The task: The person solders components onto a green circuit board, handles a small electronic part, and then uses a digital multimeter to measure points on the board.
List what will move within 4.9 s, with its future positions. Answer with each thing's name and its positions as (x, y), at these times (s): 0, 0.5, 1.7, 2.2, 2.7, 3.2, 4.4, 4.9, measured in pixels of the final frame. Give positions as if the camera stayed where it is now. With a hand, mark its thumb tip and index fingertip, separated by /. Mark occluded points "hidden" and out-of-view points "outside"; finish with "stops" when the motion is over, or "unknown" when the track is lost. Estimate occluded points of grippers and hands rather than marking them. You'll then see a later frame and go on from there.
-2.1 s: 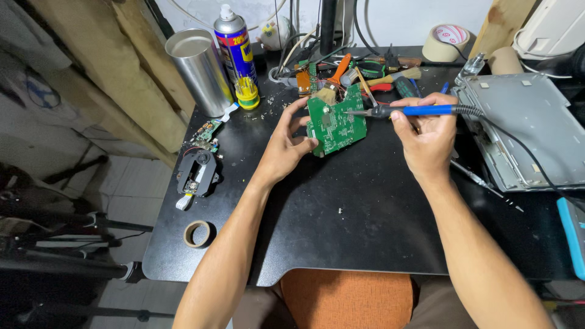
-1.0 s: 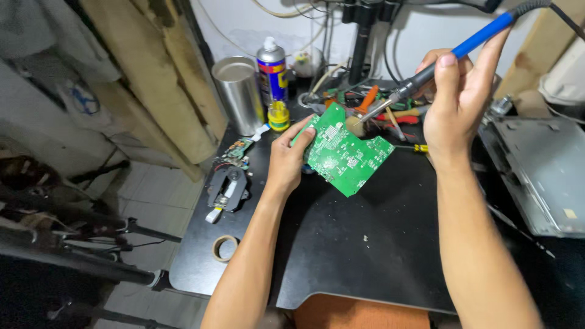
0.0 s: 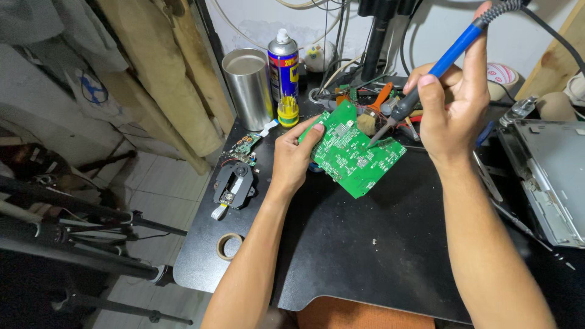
green circuit board: (351, 152) (353, 152) (356, 151) (354, 148) (358, 145) (359, 144) (365, 141) (371, 139)
blue-handled soldering iron: (428, 80) (425, 82) (411, 89) (446, 79) (484, 67) (483, 65) (488, 68) (452, 84)
left hand: (321, 127)/(327, 117) (321, 128)/(327, 117) (325, 127)/(330, 119) (322, 124)/(326, 115) (323, 127)/(326, 115) (324, 130)/(325, 116) (344, 154)/(332, 124) (348, 153)/(336, 121)
right hand: (425, 74)/(485, 20) (423, 78)/(482, 27) (405, 89)/(456, 30) (450, 68)/(509, 22) (497, 66)/(559, 33) (494, 69)/(555, 32) (504, 67)/(560, 36) (459, 69)/(515, 29)

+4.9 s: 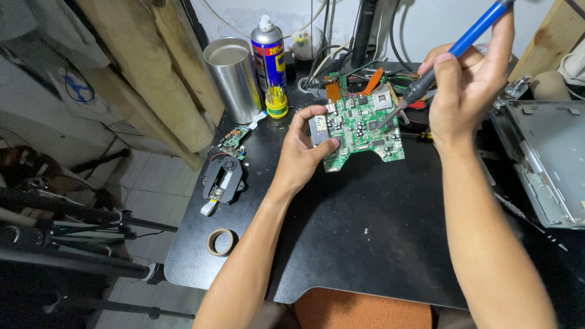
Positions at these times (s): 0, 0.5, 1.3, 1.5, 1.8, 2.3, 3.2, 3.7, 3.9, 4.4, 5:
green circuit board: (360, 127) (360, 126) (359, 126) (359, 126) (358, 125) (352, 126) (351, 126) (352, 126) (352, 126) (347, 125) (346, 127)
blue-handled soldering iron: (439, 68) (428, 70) (423, 71) (421, 71) (420, 71) (399, 78) (404, 76) (403, 77) (402, 77) (390, 83) (401, 76)
left hand: (338, 143)/(325, 110) (338, 141)/(324, 109) (336, 140)/(322, 107) (336, 141)/(322, 107) (335, 140)/(321, 107) (332, 138)/(316, 107) stops
right hand: (445, 52)/(499, 8) (429, 56)/(483, 14) (421, 59)/(476, 12) (417, 58)/(473, 15) (417, 57)/(472, 14) (397, 73)/(442, 18) (404, 67)/(457, 18) (400, 68)/(452, 18) (398, 69)/(449, 21) (388, 79)/(426, 27) (400, 69)/(446, 18)

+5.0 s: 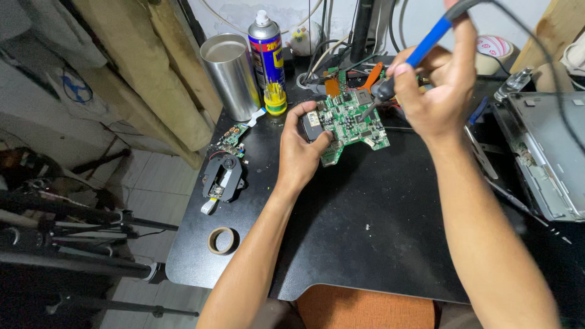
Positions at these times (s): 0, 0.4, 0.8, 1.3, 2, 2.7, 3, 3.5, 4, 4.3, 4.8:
green circuit board: (347, 123) (349, 121) (348, 121) (351, 124) (341, 112) (357, 145) (348, 133) (347, 143) (314, 135) (319, 140) (330, 149)
blue-handled soldering iron: (402, 70) (429, 65) (442, 59) (487, 40) (491, 38) (487, 43) (486, 42) (482, 45) (474, 42) stops
left hand: (331, 133)/(315, 106) (329, 133)/(312, 107) (330, 136)/(312, 110) (328, 138)/(309, 111) (318, 131)/(289, 102) (334, 141)/(323, 106) (321, 130)/(309, 108) (323, 133)/(336, 123) (337, 132)/(364, 132) (341, 135)/(379, 154) (345, 153)/(365, 188)
right hand: (401, 63)/(448, 10) (430, 54)/(493, 7) (442, 53)/(511, 5) (499, 38)/(571, 8) (508, 40)/(548, 34) (504, 41)/(531, 40) (505, 40)/(533, 37) (502, 42)/(523, 42) (489, 43)/(514, 40) stops

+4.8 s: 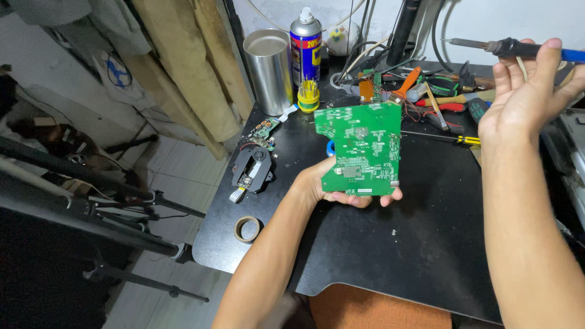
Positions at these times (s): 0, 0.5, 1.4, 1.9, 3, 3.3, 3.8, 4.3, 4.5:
green circuit board: (362, 149) (378, 161) (376, 157) (358, 137) (356, 132) stops
blue-handled soldering iron: (532, 50) (533, 50) (535, 49) (527, 55) (420, 117) stops
left hand: (378, 155)/(394, 193) (386, 168)/(396, 200) (384, 162)/(397, 192) (377, 137)/(397, 158) (372, 135)/(391, 145) stops
right hand: (549, 53)/(574, 54) (553, 52)/(580, 52) (553, 54)/(581, 51) (546, 53)/(581, 43) (421, 115)/(481, 89) (417, 117)/(474, 90) (417, 116)/(475, 88) (416, 118)/(472, 90) (418, 116)/(476, 89)

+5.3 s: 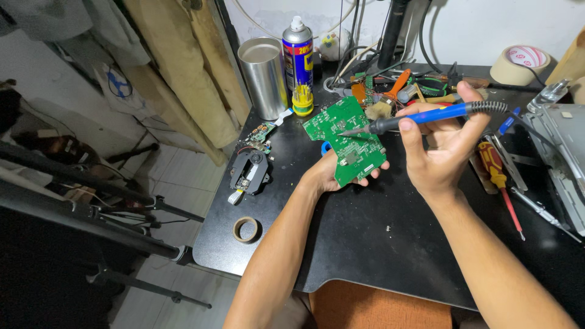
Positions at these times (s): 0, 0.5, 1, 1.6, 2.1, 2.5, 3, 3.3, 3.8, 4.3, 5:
green circuit board: (347, 140) (347, 140) (348, 142) (348, 136) (392, 153) (397, 167) (405, 172) (401, 176) stops
blue-handled soldering iron: (404, 122) (401, 122) (469, 97) (509, 91) (512, 100) (509, 110) (502, 115) (500, 116) (493, 118) (478, 118) (449, 104)
tiny silver electronic part: (388, 228) (388, 228) (388, 228) (388, 228) (388, 228) (388, 228) (388, 228) (388, 228) (395, 227) (395, 226) (401, 127)
left hand: (368, 141)/(383, 151) (364, 135)/(380, 149) (366, 148)/(385, 155) (361, 135)/(376, 136) (370, 140)/(364, 136) (381, 145)/(364, 144) (391, 149)/(382, 138) (383, 235)/(391, 203) (389, 230)/(394, 221) (389, 230)/(394, 222) (394, 133)/(392, 124)
right hand: (404, 119)/(459, 90) (400, 123)/(454, 91) (479, 104)/(546, 79) (522, 90)/(573, 81) (530, 97)/(544, 98) (524, 106)/(528, 106) (519, 111)/(520, 114) (517, 112)/(517, 115) (508, 114)/(512, 116) (496, 115)/(501, 114) (472, 110)/(455, 105)

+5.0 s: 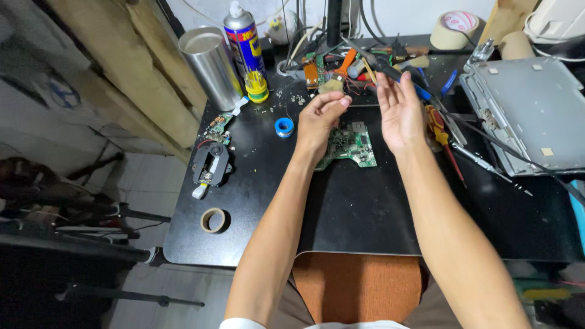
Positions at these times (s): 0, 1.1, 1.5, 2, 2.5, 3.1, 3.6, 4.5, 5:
blue-handled soldering iron: (389, 71) (442, 62) (413, 73) (409, 81) (410, 82) (412, 83) (410, 83) (410, 81) (417, 78)
right hand: (409, 75)/(395, 72) (482, 58)/(451, 52) (427, 66)/(418, 66) (422, 69)/(415, 75) (421, 70)/(414, 77) (424, 71)/(416, 78) (422, 72)/(415, 76) (422, 71)/(415, 75) (428, 68)/(421, 71)

